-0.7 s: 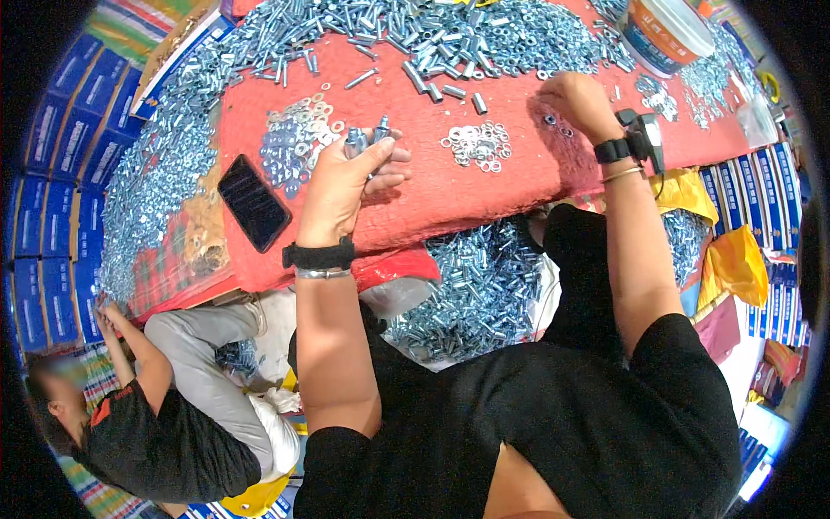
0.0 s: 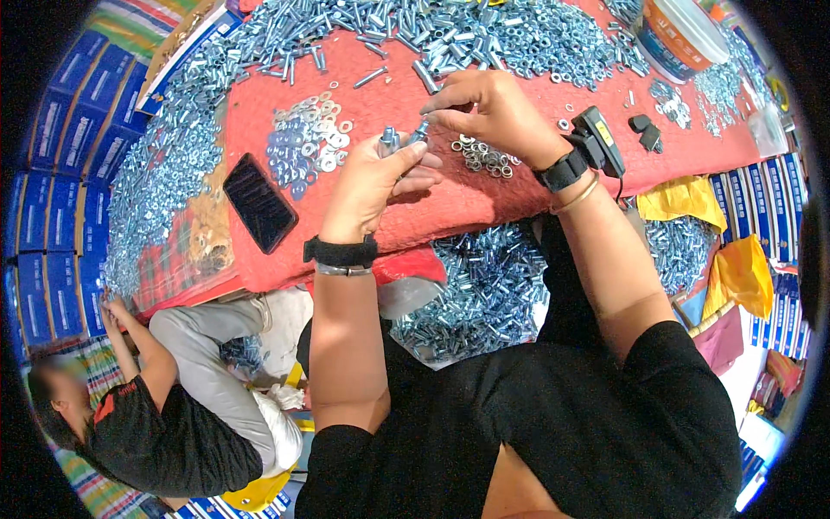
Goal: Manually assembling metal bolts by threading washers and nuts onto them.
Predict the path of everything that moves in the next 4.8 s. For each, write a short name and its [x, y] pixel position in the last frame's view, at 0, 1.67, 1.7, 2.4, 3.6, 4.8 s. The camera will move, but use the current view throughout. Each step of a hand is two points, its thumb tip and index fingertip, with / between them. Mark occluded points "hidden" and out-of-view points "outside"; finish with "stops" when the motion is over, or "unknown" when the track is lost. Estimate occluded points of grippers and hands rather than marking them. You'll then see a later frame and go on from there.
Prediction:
pair of metal bolts: [403, 136] [386, 134] [385, 133] [394, 135] [395, 133] [401, 141]
small metal nut: [427, 118] [421, 122] [422, 121] [433, 126] [424, 117] [431, 138]
left hand: [421, 143]/[425, 147] [398, 133]/[401, 134] [397, 133]/[399, 133] [403, 136]/[407, 136] [408, 134]/[409, 138] [410, 149]/[414, 152]
right hand: [439, 118]/[433, 108] [421, 108]/[420, 117] [421, 107]/[421, 118] [433, 95]/[429, 113] [431, 91]/[425, 103] [467, 56]/[471, 105]

